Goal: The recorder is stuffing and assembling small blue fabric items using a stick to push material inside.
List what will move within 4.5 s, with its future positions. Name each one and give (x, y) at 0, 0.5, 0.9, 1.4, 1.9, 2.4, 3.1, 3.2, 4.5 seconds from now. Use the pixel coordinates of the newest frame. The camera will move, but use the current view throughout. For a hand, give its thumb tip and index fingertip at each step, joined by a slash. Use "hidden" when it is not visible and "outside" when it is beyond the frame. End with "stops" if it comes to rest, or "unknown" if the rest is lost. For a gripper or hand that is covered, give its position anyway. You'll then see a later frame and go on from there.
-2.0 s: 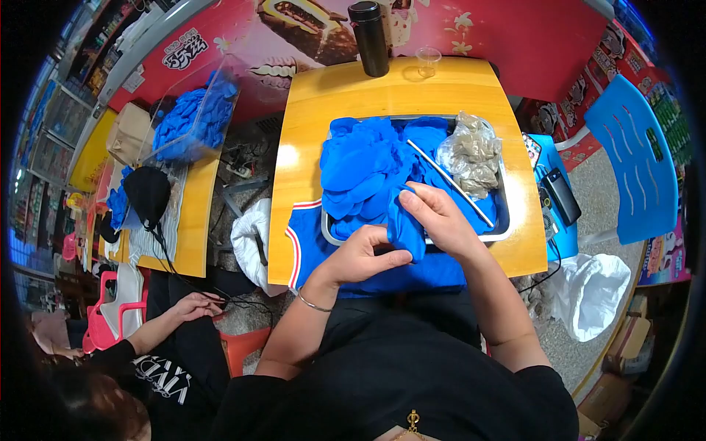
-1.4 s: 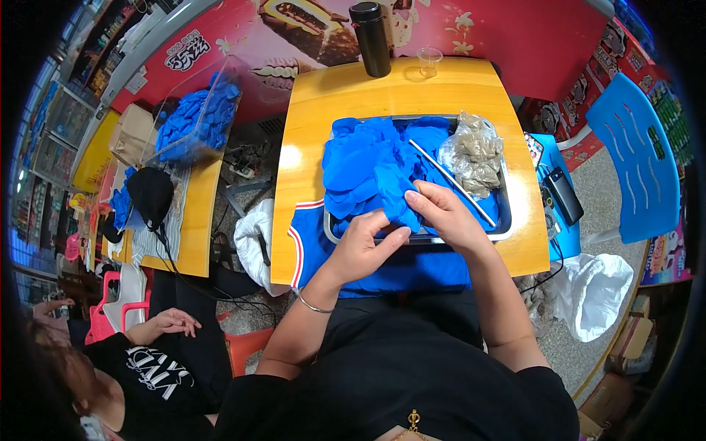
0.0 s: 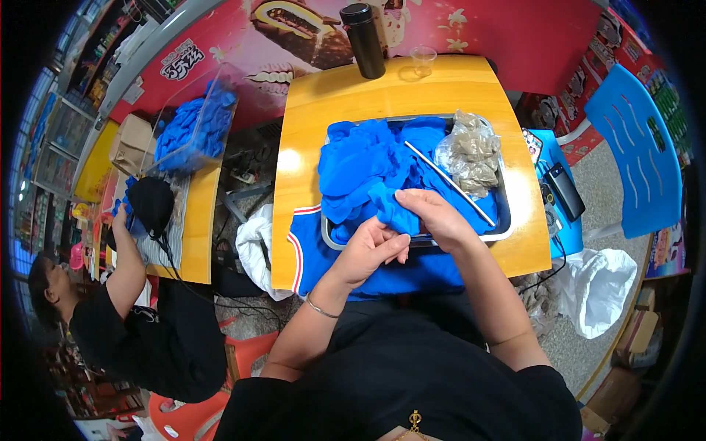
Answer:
small blue fabric piece: (395, 211) (386, 214) (387, 208) (390, 206) (359, 201) (338, 193) (329, 197) (330, 195) (333, 225)
thin white stick: (450, 184) (450, 184) (450, 184) (450, 184) (445, 174) (427, 198) (422, 204) (420, 206) (404, 221)
left hand: (407, 230)/(413, 223) (390, 223)/(390, 243) (380, 219)/(386, 238) (358, 202)/(350, 190) (350, 196)/(350, 188) (325, 193)/(326, 188) (330, 198)/(317, 185) (329, 198)/(316, 185) (324, 211)/(330, 193)
right hand: (401, 188)/(397, 206) (388, 196)/(386, 215) (393, 182)/(389, 202) (401, 209)/(419, 224) (453, 183)/(458, 170) (441, 200)/(430, 190) (431, 212)/(419, 199) (430, 212)/(418, 199) (417, 225)/(408, 215)

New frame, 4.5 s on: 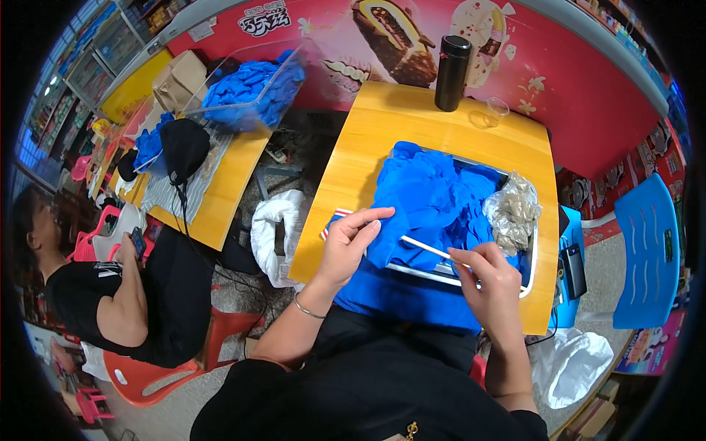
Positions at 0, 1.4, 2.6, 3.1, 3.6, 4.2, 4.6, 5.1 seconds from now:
small blue fabric piece: (385, 237) (419, 247) (400, 268) (413, 269) (414, 275) (415, 277) (411, 278) (400, 261)
thin white stick: (441, 254) (440, 274) (417, 275) (440, 274) (446, 282) (444, 281) (439, 282) (437, 273)
left hand: (381, 221)/(393, 206) (410, 247)/(424, 228) (379, 239)/(404, 238) (415, 254)/(431, 238) (428, 260)/(441, 250) (440, 268)/(452, 259) (434, 271)/(449, 263) (393, 240)/(416, 226)
right hand: (464, 263)/(461, 251) (443, 279)/(437, 268) (433, 286)/(428, 273) (437, 291)/(428, 284) (447, 287)/(442, 277) (446, 286)/(443, 273) (439, 286)/(433, 277) (442, 285)/(439, 274)

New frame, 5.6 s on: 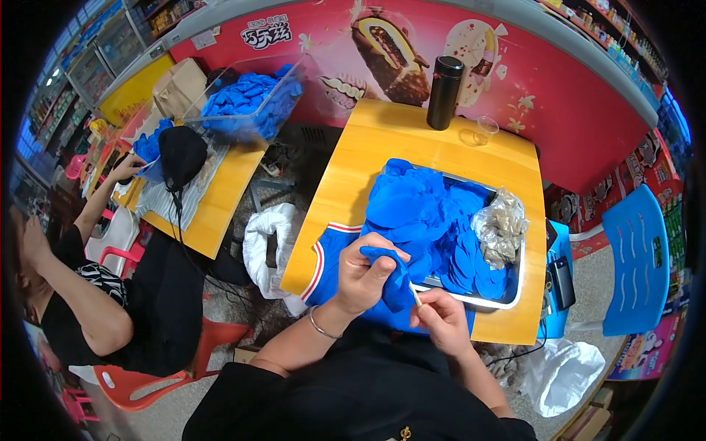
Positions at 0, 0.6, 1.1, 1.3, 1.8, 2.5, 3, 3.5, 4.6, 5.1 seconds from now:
small blue fabric piece: (395, 279) (400, 285) (395, 284) (395, 285) (392, 279) (401, 266) (394, 287) (403, 292) (410, 296) (413, 291)
thin white stick: (416, 295) (418, 289) (417, 286) (415, 289) (418, 282) (427, 279) (422, 292) hidden hidden hidden
left hand: (389, 260)/(400, 255) (386, 270)/(402, 258) (372, 275)/(399, 260) (369, 276)/(400, 261) (378, 263)/(401, 250) (396, 250)/(410, 234) (396, 270)/(410, 256) (392, 260)/(411, 258) (403, 273)/(407, 263) (405, 264)/(411, 254)
right hand: (423, 304)/(413, 294) (423, 296)/(421, 283) (427, 292)/(425, 282) (420, 298)/(418, 285) (425, 291)/(425, 280) (433, 288)/(431, 277) (426, 299)/(422, 288) (423, 303)/(416, 296) (428, 298)/(428, 289) (433, 295)/(432, 285)

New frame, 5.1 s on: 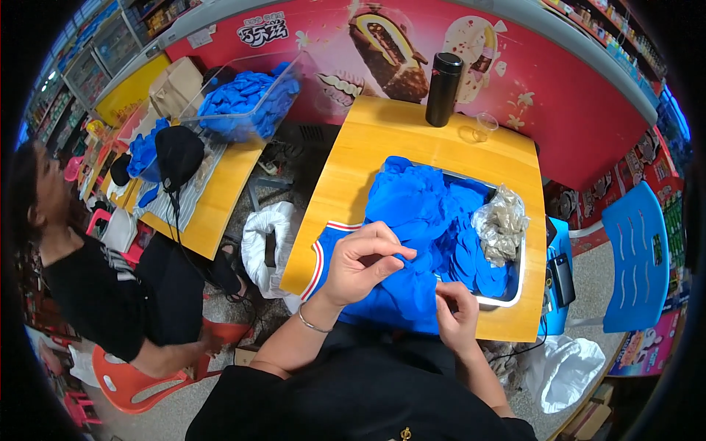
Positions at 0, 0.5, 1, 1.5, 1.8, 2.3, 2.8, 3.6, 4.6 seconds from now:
small blue fabric piece: (415, 290) (417, 295) (409, 287) (406, 290) (406, 295) (409, 295) (406, 294) (404, 279) (421, 287)
left hand: (407, 263)/(413, 253) (409, 270)/(409, 265) (415, 263)/(421, 253) (421, 277)/(427, 269) (416, 276)/(424, 265) (412, 276)/(420, 265) (414, 272)/(420, 267) (402, 252)/(395, 248) (418, 252)/(420, 251)
right hand: (434, 294)/(433, 284) (434, 297)/(433, 288) (440, 292)/(440, 282) (428, 299)/(422, 290) (425, 304)/(419, 297) (431, 292)/(433, 283) (426, 298)/(423, 291) (424, 294)/(421, 285) (449, 288)/(450, 278)

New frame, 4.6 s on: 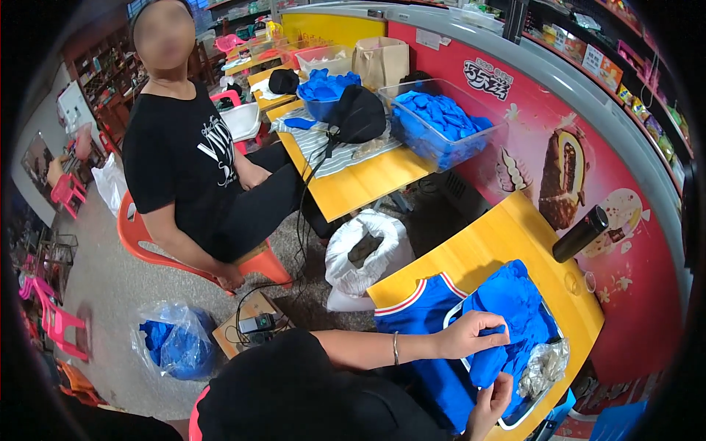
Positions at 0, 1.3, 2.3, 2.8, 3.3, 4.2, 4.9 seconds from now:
small blue fabric piece: (489, 362) (486, 343) outside (508, 414) (472, 386) (449, 387) (455, 388)
small plastic bag of brown filling: (545, 372) (545, 372) (542, 370) (550, 377) (518, 380) (560, 353) (582, 359)
left hand: (510, 335)/(507, 336) (494, 315)/(497, 322) outside (525, 415)/(542, 406) (509, 369)/(514, 366) (488, 362)/(493, 358) (496, 363)/(500, 362)
right hand: (490, 379)/(495, 372) (496, 359)/(496, 361) (535, 381)/(550, 376) (564, 383)/(564, 379) (548, 367)/(541, 355) (560, 346)/(557, 353) (587, 342)/(584, 347)

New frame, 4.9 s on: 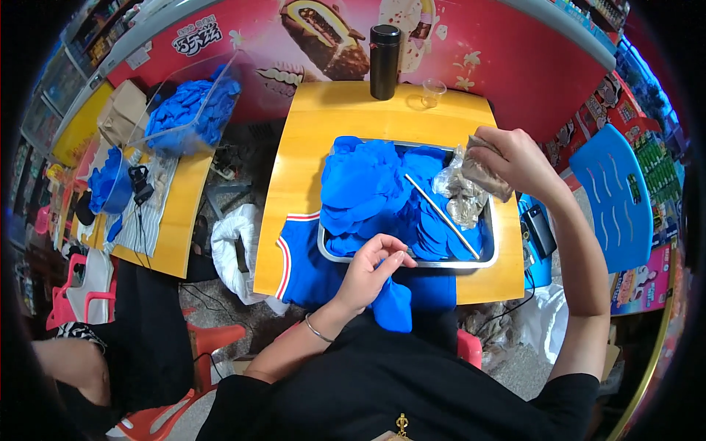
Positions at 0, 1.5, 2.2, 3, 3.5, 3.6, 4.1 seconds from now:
small blue fabric piece: (393, 305) (402, 295) (381, 278) (395, 263) (392, 246) (389, 243) (393, 240)
small plastic bag of brown filling: (487, 171) (433, 239) (433, 254) (425, 262) (412, 268) stops
left hand: (404, 252)/(407, 246) (422, 236)/(432, 223) (385, 227)/(386, 228) (389, 247)/(384, 244) (387, 247)/(382, 247) (381, 243)/(376, 243) (384, 239)/(380, 239)
right hand: (473, 154)/(477, 158) (461, 219)/(456, 214) (425, 265)/(422, 266) (415, 261)/(406, 250) (407, 270)/(402, 265) (410, 266)/(404, 266) (413, 271)/(416, 259)

